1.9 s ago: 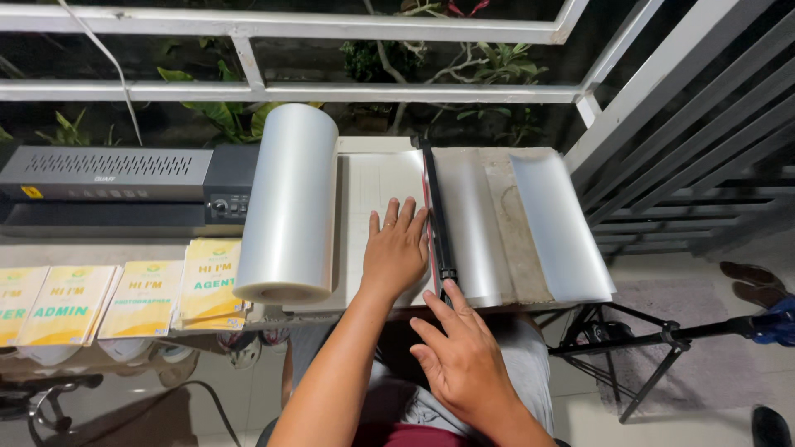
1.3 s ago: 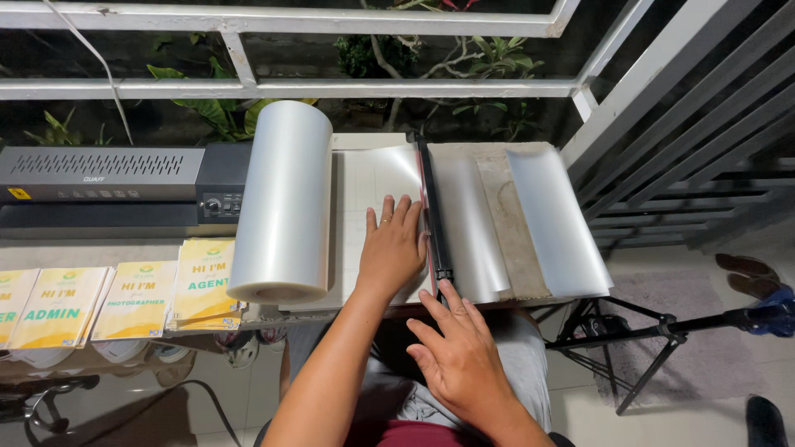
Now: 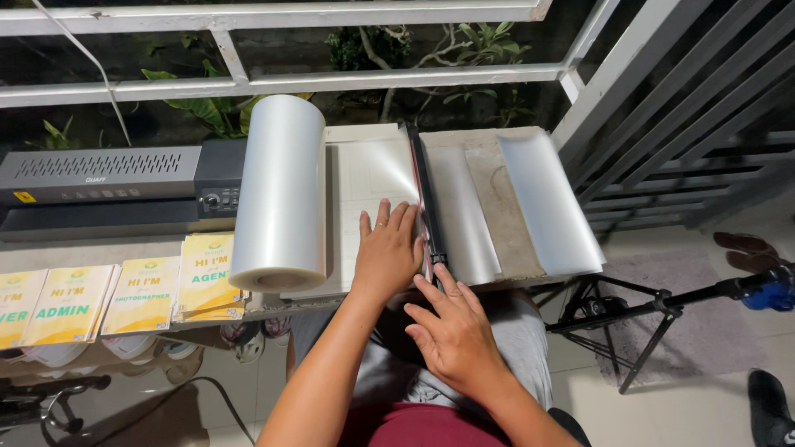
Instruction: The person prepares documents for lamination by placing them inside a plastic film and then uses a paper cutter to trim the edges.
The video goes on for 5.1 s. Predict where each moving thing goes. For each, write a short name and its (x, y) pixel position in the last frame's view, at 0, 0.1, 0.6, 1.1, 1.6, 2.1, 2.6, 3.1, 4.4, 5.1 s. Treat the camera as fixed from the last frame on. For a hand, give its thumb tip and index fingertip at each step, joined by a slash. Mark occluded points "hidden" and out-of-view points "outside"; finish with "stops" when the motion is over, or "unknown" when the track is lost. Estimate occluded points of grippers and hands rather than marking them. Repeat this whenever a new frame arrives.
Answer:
cut sheet of laminating film: (462, 214) (462, 214) (462, 214) (462, 214) (462, 214) (462, 214) (465, 214) (467, 213) (548, 200) (555, 204)
left hand: (420, 237)/(416, 207) (421, 240)/(416, 222) (423, 249)/(418, 216) (427, 258)/(421, 220) (427, 257)/(422, 219) (429, 260)/(424, 221) (432, 263)/(424, 226) (430, 261)/(426, 222) (429, 259)/(426, 221) (431, 253)/(427, 221)
right hand: (410, 327)/(406, 310) (411, 328)/(407, 311) (410, 327)/(404, 312) (421, 334)/(413, 301) (419, 331)/(412, 310) (488, 295)/(483, 281) (489, 270)/(500, 269) (497, 261)/(501, 268) (596, 244)/(595, 247) (452, 318)/(451, 290)

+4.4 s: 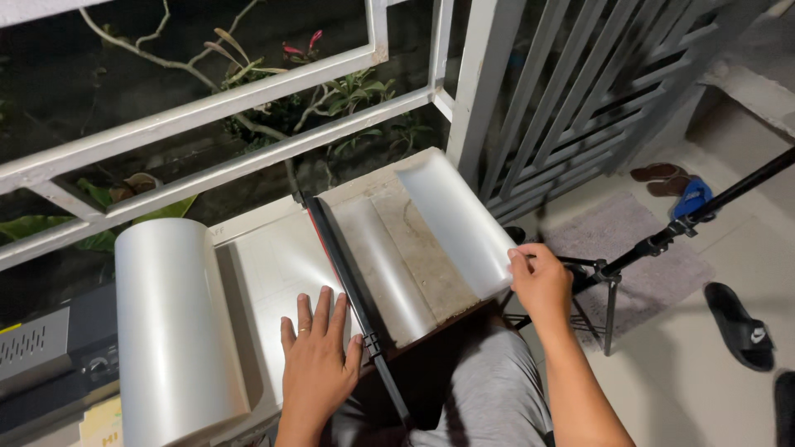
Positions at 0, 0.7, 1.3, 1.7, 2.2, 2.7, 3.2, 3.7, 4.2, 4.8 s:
roll of laminating film: (178, 333) (178, 333) (178, 333) (178, 333) (178, 333) (178, 333) (178, 333) (176, 331) (179, 328) (231, 302)
black paper cutter blade arm: (358, 310) (358, 310) (354, 307) (335, 281) (262, 119) (269, 119) stops
left hand: (358, 336)/(343, 297) (356, 333)/(342, 299) (354, 333)/(336, 298) (352, 336)/(334, 300) (346, 337)/(331, 301) (349, 337)/(334, 301) (305, 411)/(301, 378) (174, 445)/(118, 422) (164, 422)/(123, 406) (236, 387)/(180, 387)
right hand: (514, 255)/(516, 256) (400, 391)/(391, 360) (391, 405)/(382, 355) (362, 388)/(384, 317) (247, 145)/(264, 124) (334, 273)/(331, 251) (333, 280)/(324, 268) (318, 268)/(315, 256) (317, 263)/(312, 252) (375, 244)/(372, 232)

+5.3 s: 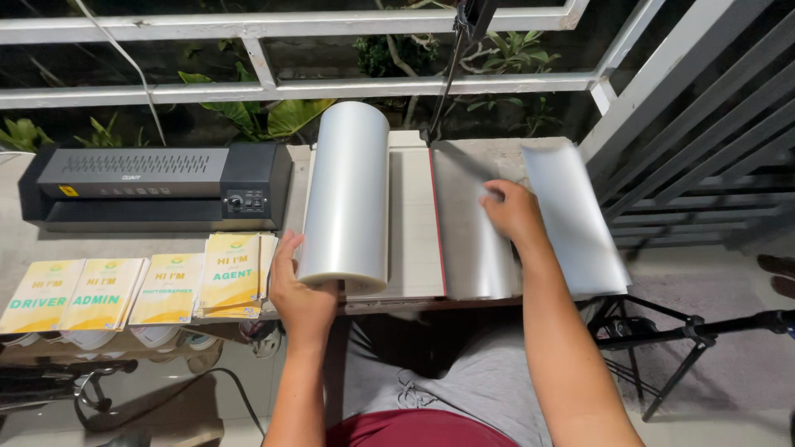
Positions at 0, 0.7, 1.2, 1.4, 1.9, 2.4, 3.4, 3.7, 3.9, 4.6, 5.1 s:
roll of laminating film: (348, 196) (344, 192) (345, 193) (348, 194) (323, 195) (299, 196) (308, 198) stops
left hand: (333, 261)/(300, 237) (327, 261)/(295, 232) (330, 257)/(296, 229) (333, 258)/(302, 230) (304, 260)/(276, 243) (281, 262)/(247, 240) (300, 263)/(221, 250) (306, 270)/(259, 247) stops
right hand: (485, 198)/(487, 185) (400, 245)/(398, 220) (400, 241)/(399, 217) (402, 237)/(399, 214) (398, 238)/(397, 213) (397, 237)/(398, 213) (364, 192)/(364, 174) (367, 185)/(366, 167) (365, 183)/(365, 167) (365, 183)/(363, 164) (365, 181)/(369, 161)

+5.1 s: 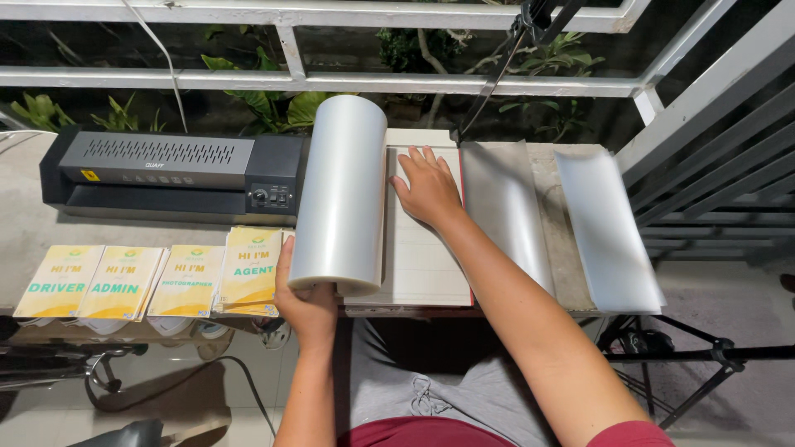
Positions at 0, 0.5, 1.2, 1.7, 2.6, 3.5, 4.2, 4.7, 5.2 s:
cut sheet of laminating film: hidden hidden hidden hidden hidden hidden (521, 264) (554, 213) (646, 194)
left hand: (330, 264)/(288, 242) (329, 262)/(289, 240) (328, 277)/(267, 242) (318, 267)/(280, 244) (315, 268)/(281, 251) (484, 311)/(475, 279) (491, 266)/(497, 252) (470, 257)/(473, 244) (533, 313)/(529, 297)
right hand: (395, 179)/(399, 157) (400, 179)/(405, 159) (401, 194)/(409, 172) (401, 193)/(408, 171) (401, 194)/(408, 170) (477, 177)/(474, 160) (541, 243)/(534, 235) (584, 222)/(580, 212) (672, 220)/(675, 206)

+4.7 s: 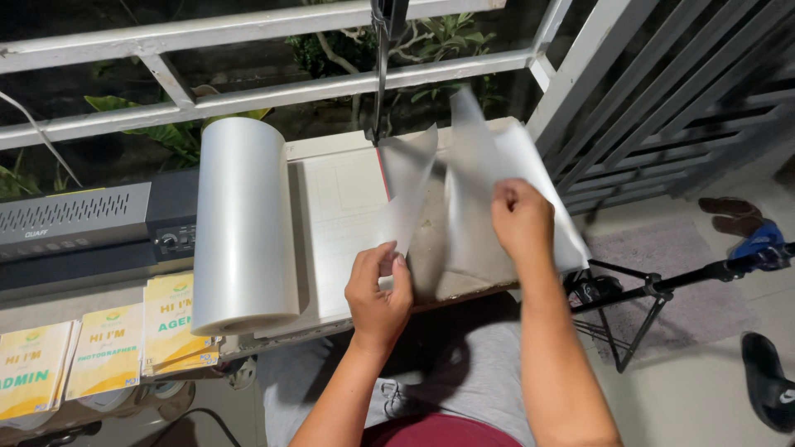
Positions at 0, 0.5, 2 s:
cut sheet of laminating film: (478, 192) (551, 159) (528, 199)
left hand: (395, 257)/(394, 244) (465, 300)/(458, 284) (445, 292)/(449, 284)
right hand: (502, 198)/(498, 188) (571, 182)/(572, 168) (458, 208)/(457, 192)

